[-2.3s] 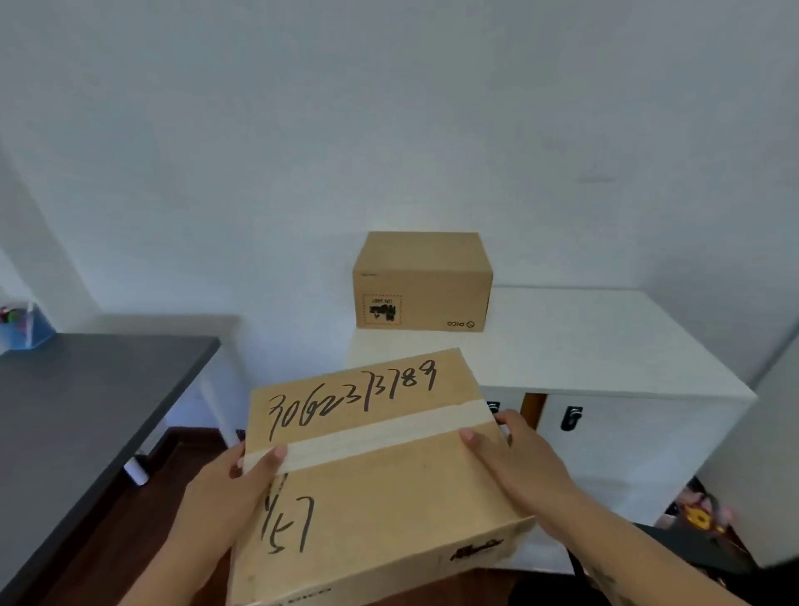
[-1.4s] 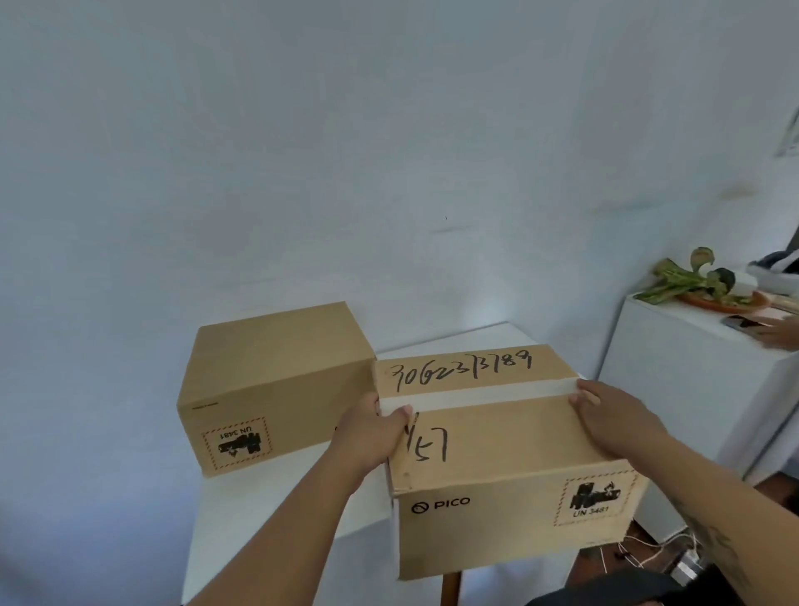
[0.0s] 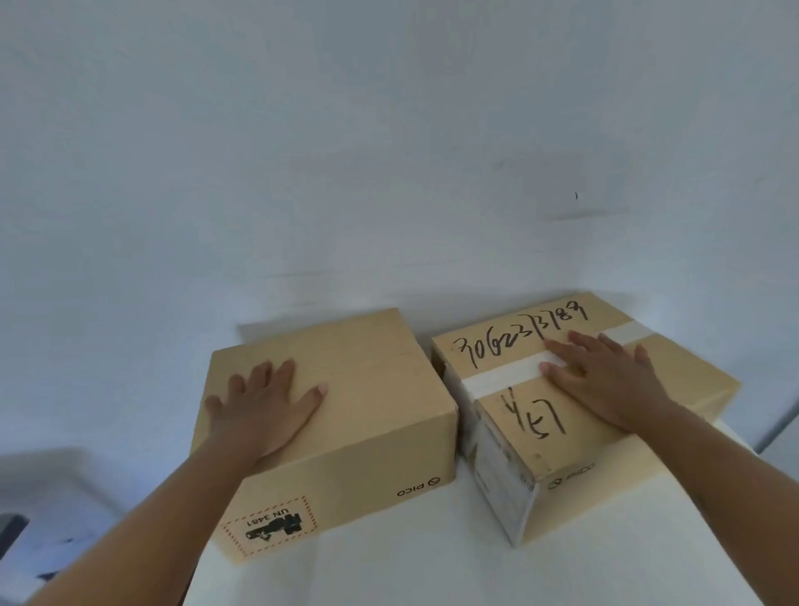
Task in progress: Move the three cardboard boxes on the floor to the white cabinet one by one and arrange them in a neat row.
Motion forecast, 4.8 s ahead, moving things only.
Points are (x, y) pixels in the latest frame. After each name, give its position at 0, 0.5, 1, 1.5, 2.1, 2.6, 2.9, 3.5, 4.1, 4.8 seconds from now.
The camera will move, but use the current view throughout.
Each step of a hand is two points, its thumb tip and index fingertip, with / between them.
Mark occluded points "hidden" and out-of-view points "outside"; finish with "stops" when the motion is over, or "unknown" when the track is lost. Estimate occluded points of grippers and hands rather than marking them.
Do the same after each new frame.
cardboard box with white tape: (574, 406) (577, 414) (548, 447) (536, 424) (498, 404) (481, 405) (487, 403) (476, 404) (470, 357) (470, 357)
plain-topped cardboard box: (331, 425) (323, 440) (295, 465) (308, 454) (306, 432) (286, 435) (288, 436) (278, 436) (292, 430) (292, 430)
left hand: (321, 387)/(292, 364) (288, 384)/(248, 359) (245, 426)/(214, 416) (260, 429)/(258, 438) (267, 412)/(263, 390) (237, 414)/(224, 388) (249, 413)/(240, 386) (268, 410)/(256, 379) outside unknown
right hand: (546, 363)/(549, 338) (514, 446)/(515, 373) (500, 522)/(494, 462) (496, 467)/(484, 414) (462, 431)/(447, 385) (454, 395)/(450, 368) (491, 383)/(500, 350) (458, 392)/(466, 355) (87, 556)/(111, 483) outside

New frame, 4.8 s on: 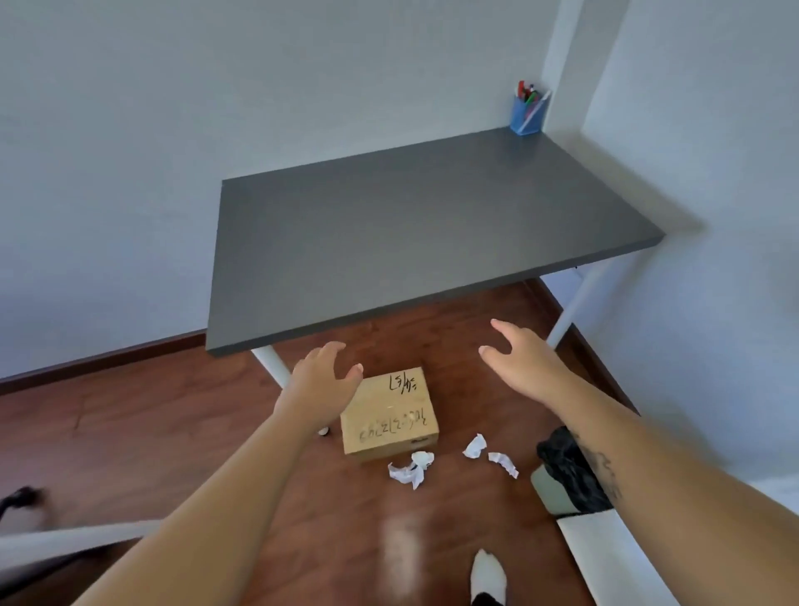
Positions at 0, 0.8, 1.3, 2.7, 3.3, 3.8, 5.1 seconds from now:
cardboard box with clear tape and handwriting: (388, 411) (388, 411) (386, 414) (427, 410) (510, 416) (737, 400) hidden
left hand: (360, 363)/(344, 341) (362, 419)/(343, 415) (363, 435)/(346, 434) (371, 400)/(357, 396) (420, 383)/(410, 367) (643, 379)/(590, 333) unknown
right hand: (482, 343)/(491, 315) (429, 395)/(439, 386) (422, 416)/(428, 412) (496, 400)/(509, 388) (608, 517)/(625, 497) outside unknown

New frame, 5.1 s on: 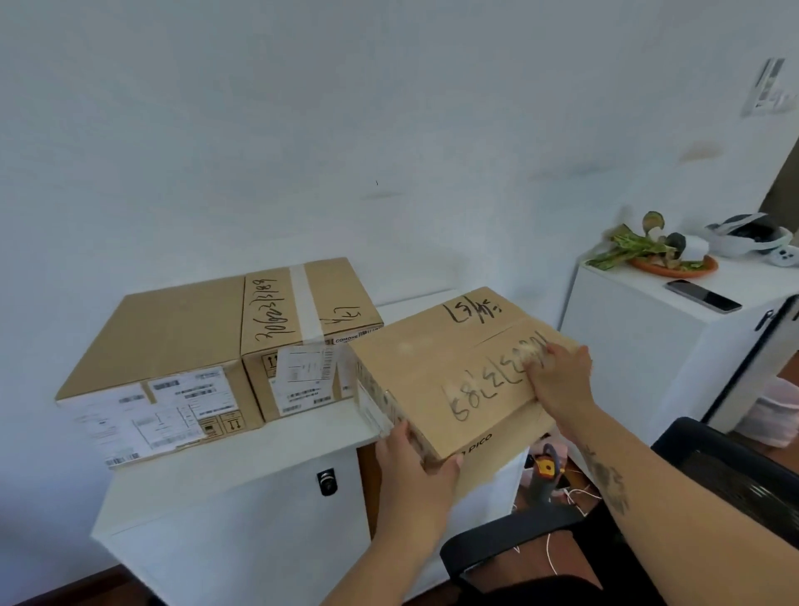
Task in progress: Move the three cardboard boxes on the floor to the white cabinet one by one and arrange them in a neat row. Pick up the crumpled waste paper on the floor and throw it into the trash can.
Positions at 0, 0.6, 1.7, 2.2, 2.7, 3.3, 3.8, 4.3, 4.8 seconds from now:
cardboard box with white tape: (310, 331) (310, 331) (310, 331) (310, 331) (310, 331) (337, 324) (344, 327) stops
plain-topped cardboard box: (162, 369) (162, 369) (162, 369) (217, 351) (206, 352) stops
cardboard box with clear tape and handwriting: (464, 381) (457, 353) (422, 299) (454, 293) (449, 293) (441, 290) (442, 295) (442, 295) hidden
left hand: (458, 450)/(416, 413) (302, 328)/(282, 317) unknown
right hand: (531, 360)/(537, 351) (438, 395)/(442, 329) (425, 340)/(426, 286) (452, 334)/(457, 280) (434, 334)/(447, 282) (376, 335)/(381, 300) (349, 325)/(354, 287) (179, 431)/(188, 370) outside

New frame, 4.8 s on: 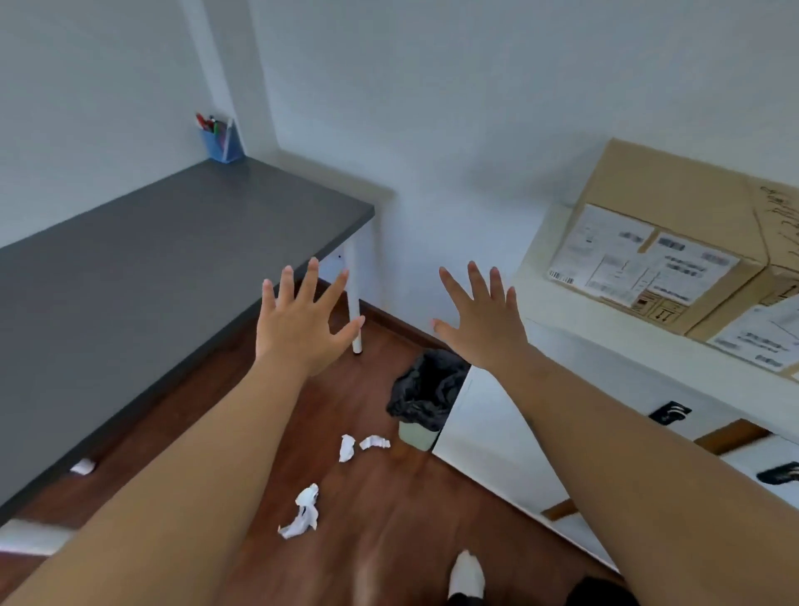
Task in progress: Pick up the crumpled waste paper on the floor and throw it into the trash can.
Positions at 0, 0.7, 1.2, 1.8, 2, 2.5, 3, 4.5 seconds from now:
long crumpled white paper: (298, 522) (298, 522) (298, 522) (298, 522) (298, 522) (301, 524) (288, 510) (395, 378)
round crumpled white paper: (307, 496) (307, 496) (307, 496) (307, 496) (307, 496) (307, 496) (313, 495) (399, 373)
oval crumpled white paper: (347, 447) (347, 447) (347, 447) (347, 447) (347, 447) (343, 454) (364, 468) (421, 382)
small crumpled white paper strip: (375, 442) (375, 442) (375, 442) (375, 442) (375, 442) (370, 448) (365, 454) (442, 381)
left hand: (360, 314)/(342, 267) (320, 417)/(279, 389) (318, 476)/(286, 457) (319, 519)/(298, 503) (319, 525)/(302, 509) (314, 527)/(309, 529) (324, 503)/(306, 500) (403, 381)/(400, 381)
right hand: (433, 315)/(446, 264) (378, 371)/(365, 334) (360, 424)/(349, 397) (371, 453)/(358, 439) (369, 454)/(357, 443) (351, 456)/(336, 446) (367, 473)/(359, 468) (425, 375)/(446, 368)

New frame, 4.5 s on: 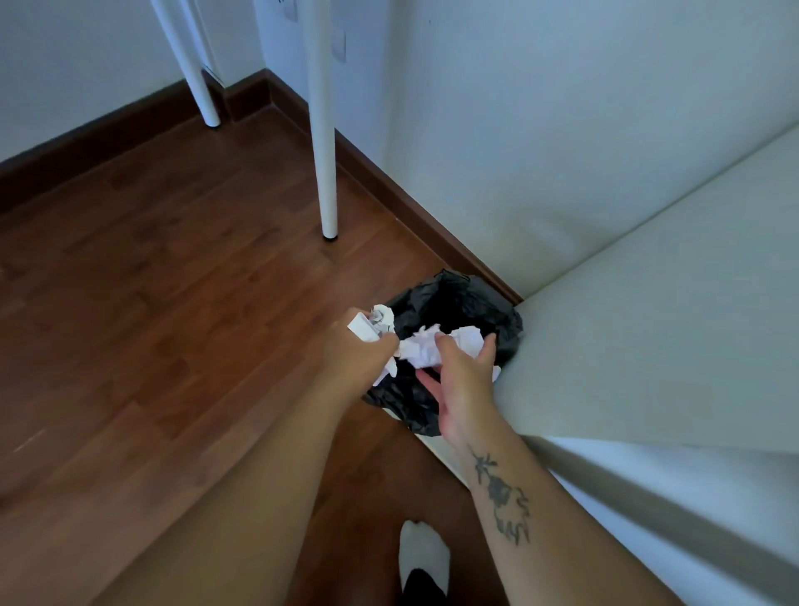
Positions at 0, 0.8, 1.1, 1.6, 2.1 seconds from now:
long crumpled white paper: (367, 332) (436, 356) (420, 347) (420, 309) (411, 359)
round crumpled white paper: (382, 319) (445, 333) hidden hidden hidden
left hand: (386, 340)/(379, 335) (460, 291)/(435, 324) (389, 331)/(401, 319) (378, 367)/(392, 336) (376, 369)/(394, 337)
right hand: (439, 336)/(489, 327) (470, 375)/(484, 331) (429, 364)/(437, 323) (416, 369)/(427, 332) (426, 355)/(448, 338)

